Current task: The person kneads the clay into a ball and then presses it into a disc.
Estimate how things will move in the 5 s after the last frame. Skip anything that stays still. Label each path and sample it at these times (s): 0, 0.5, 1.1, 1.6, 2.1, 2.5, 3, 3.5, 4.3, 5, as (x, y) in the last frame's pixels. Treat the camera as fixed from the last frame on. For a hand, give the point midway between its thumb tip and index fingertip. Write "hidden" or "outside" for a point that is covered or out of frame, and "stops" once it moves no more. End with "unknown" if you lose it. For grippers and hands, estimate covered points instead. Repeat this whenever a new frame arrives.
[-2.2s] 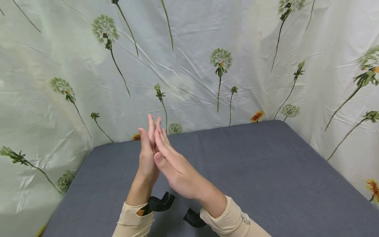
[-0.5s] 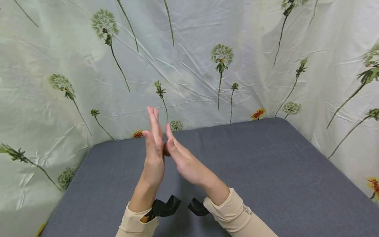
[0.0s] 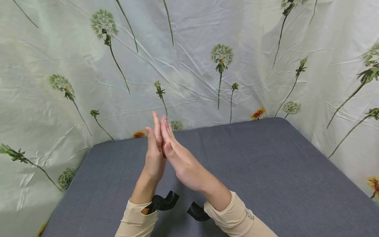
brown clay ball: (169, 150) (172, 150) (174, 151) (176, 151) (159, 153) (187, 147) (163, 153) (189, 147) (177, 150) (158, 153)
left hand: (147, 117) (149, 117) (146, 116) (155, 118) (135, 116) (165, 122) (132, 117) (169, 123) (156, 119) (135, 115)
right hand: (161, 131) (169, 127) (160, 133) (171, 125) (157, 135) (184, 117) (162, 134) (185, 118) (174, 124) (158, 135)

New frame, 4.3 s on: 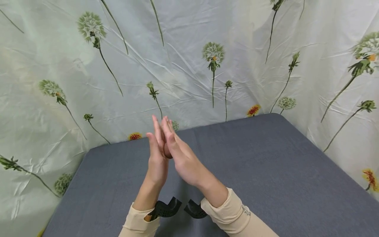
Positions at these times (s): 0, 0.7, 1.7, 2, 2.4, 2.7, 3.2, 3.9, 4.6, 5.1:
brown clay ball: (168, 151) (149, 156) (166, 154) (171, 154) (159, 156) (165, 154) (173, 151) hidden hidden (175, 151)
left hand: (146, 122) (124, 118) (122, 119) (152, 123) (132, 121) (124, 119) (146, 122) (144, 121) (120, 119) (154, 124)
right hand: (163, 126) (148, 138) (145, 140) (164, 124) (157, 131) (144, 141) (168, 122) (157, 130) (147, 140) (171, 121)

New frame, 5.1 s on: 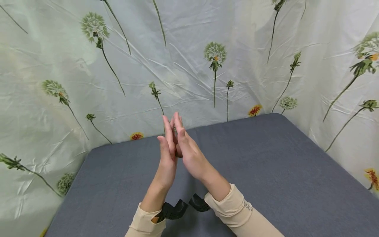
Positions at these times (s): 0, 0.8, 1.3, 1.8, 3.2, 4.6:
left hand: (158, 123) (145, 120) (152, 123) (129, 119) (158, 123) (124, 118)
right hand: (175, 120) (158, 133) (174, 122) (151, 138) (175, 119) (150, 140)

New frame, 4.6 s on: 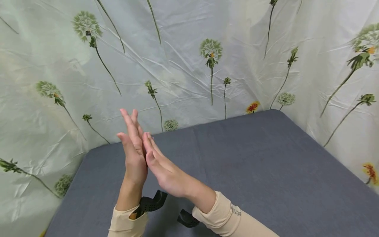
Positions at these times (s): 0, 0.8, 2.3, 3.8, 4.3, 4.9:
brown clay ball: hidden (157, 157) (171, 150) (162, 155) (149, 163) (150, 161)
left hand: (117, 119) (124, 121) (150, 121) (134, 121) (108, 118) (111, 118)
right hand: (145, 140) (155, 131) (167, 120) (158, 127) (143, 158) (145, 162)

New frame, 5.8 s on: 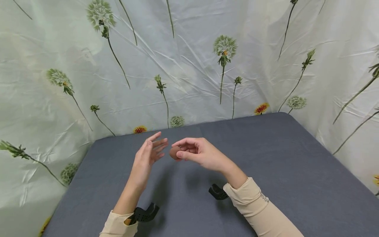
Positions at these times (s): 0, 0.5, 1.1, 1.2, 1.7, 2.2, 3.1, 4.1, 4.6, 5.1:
brown clay ball: (176, 153) (194, 155) (214, 160) (217, 161) (230, 171) (234, 172) (233, 169) hidden hidden hidden
left hand: (154, 136) (166, 154) (164, 163) (162, 164) (161, 164) (156, 162) (145, 157) (153, 151) (144, 148) (138, 147)
right hand: (172, 152) (191, 155) (211, 160) (214, 161) (225, 171) (230, 171) (225, 166) (197, 158) unknown

